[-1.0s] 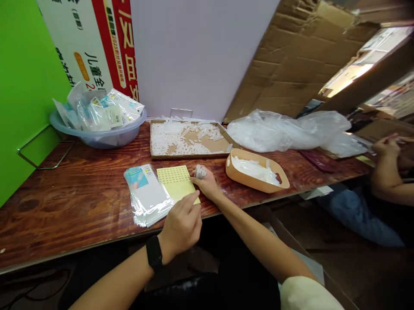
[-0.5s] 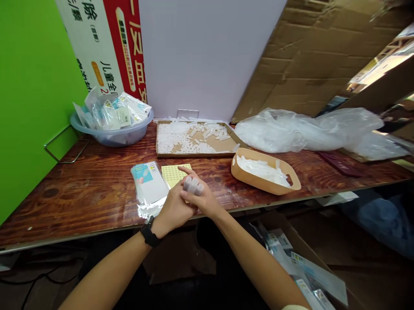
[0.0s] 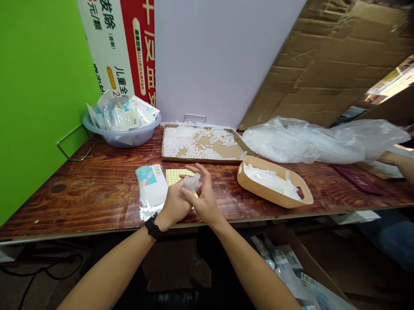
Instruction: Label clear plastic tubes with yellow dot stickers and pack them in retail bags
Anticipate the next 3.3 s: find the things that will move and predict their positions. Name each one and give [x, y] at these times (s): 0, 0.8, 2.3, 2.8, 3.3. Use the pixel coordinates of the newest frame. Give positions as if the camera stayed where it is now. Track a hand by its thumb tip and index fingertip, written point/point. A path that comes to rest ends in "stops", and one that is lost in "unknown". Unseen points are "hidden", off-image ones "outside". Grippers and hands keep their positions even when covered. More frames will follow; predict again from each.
bundle of clear plastic tubes: [191, 183] [180, 188] [208, 213] hidden hidden
left hand: [193, 194]/[193, 193] [189, 197]/[185, 196] [200, 226]/[204, 218] unknown
right hand: [183, 190]/[191, 165] [209, 141]/[207, 142] [211, 144]/[210, 143] [211, 144]/[210, 144] [211, 149]/[211, 148]

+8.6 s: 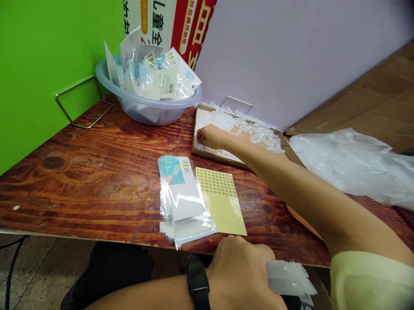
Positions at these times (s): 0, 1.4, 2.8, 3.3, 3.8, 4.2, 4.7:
bundle of clear plastic tubes: [288, 281] [199, 203] [190, 200] [193, 199] [189, 191] [190, 195] [190, 189]
left hand: [275, 303]/[263, 282] [184, 217]/[184, 216] [181, 219]/[181, 211] [188, 218]/[186, 214] [186, 204]/[180, 206] [185, 210]/[181, 210] [183, 205]/[182, 202]
right hand: [204, 141]/[199, 142] [223, 218]/[218, 219] [223, 210]/[221, 206] [215, 208]/[210, 205] [207, 204]/[200, 200] [207, 207]/[200, 202] [217, 209]/[210, 195]

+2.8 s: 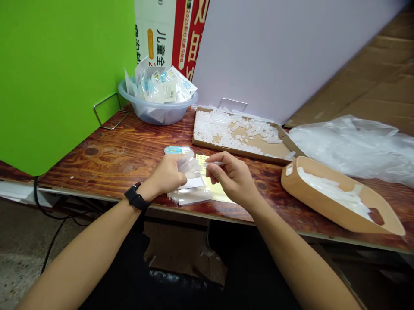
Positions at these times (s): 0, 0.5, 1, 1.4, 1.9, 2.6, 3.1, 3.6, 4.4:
bundle of clear plastic tubes: [188, 164] [189, 163] [187, 162] [188, 163] [188, 160] [196, 171] [203, 173] [200, 173] [204, 181]
left hand: [182, 178]/[181, 172] [187, 178]/[185, 174] [186, 172]/[181, 172] [185, 175]/[182, 173] [184, 172]/[183, 169] [193, 183]/[192, 181] [197, 188]/[195, 185] [196, 185]/[193, 183] [204, 192]/[205, 190]
right hand: [208, 164]/[208, 165] [203, 165]/[201, 165] [198, 164]/[195, 166] [199, 167]/[196, 168] [204, 163]/[202, 161] [213, 166]/[213, 166] [221, 167]/[222, 171] [224, 161]/[221, 161] [226, 177]/[223, 179]

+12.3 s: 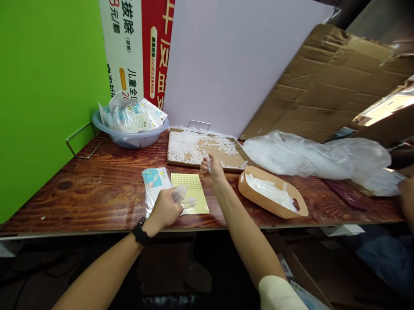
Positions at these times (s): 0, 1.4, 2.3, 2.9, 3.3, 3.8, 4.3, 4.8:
bundle of clear plastic tubes: [180, 195] [186, 199] [165, 181] [161, 182] [157, 185] [158, 186] [159, 187] [163, 183]
single clear plastic tube: [208, 164] [204, 171] [197, 173] [175, 185] [167, 190] [167, 194] [169, 195] [172, 187]
left hand: [177, 208]/[178, 204] [183, 213]/[182, 209] [168, 194]/[167, 191] [158, 192]/[156, 191] [153, 196]/[153, 194] [152, 198]/[150, 197] [154, 201]/[152, 197] [162, 196]/[159, 194]
right hand: [208, 154]/[207, 158] [206, 157]/[204, 163] [195, 160]/[190, 165] [169, 191]/[170, 189] [172, 202]/[163, 185] [175, 202]/[167, 193] [171, 205]/[167, 192] [171, 182]/[170, 183]

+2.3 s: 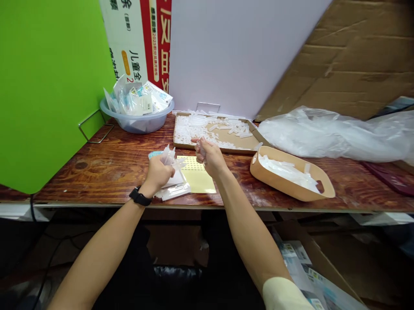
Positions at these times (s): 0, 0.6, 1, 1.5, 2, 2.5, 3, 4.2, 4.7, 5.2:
bundle of clear plastic tubes: [169, 158] [164, 160] [161, 163] [162, 164] [163, 164] [167, 162] [173, 159] [183, 160] [182, 160] [177, 157]
single clear plastic tube: [201, 150] [178, 163] [171, 168] [171, 171] [173, 172] [176, 165] [189, 163] [202, 154] [201, 153] [196, 148]
left hand: [172, 172]/[171, 168] [162, 170]/[160, 168] [157, 173]/[158, 171] [156, 175]/[154, 173] [158, 177]/[156, 174] [166, 174]/[164, 172] [175, 170]/[174, 168] [193, 173]/[190, 169] [191, 173]/[190, 167] [188, 170]/[185, 166]
right hand: [199, 137]/[194, 142] [172, 168]/[174, 167] [177, 179]/[166, 163] [179, 179]/[170, 170] [175, 180]/[170, 169] [175, 160]/[174, 162] [205, 135]/[194, 141] [215, 125]/[197, 129] [217, 124]/[198, 129] [241, 116]/[232, 120]

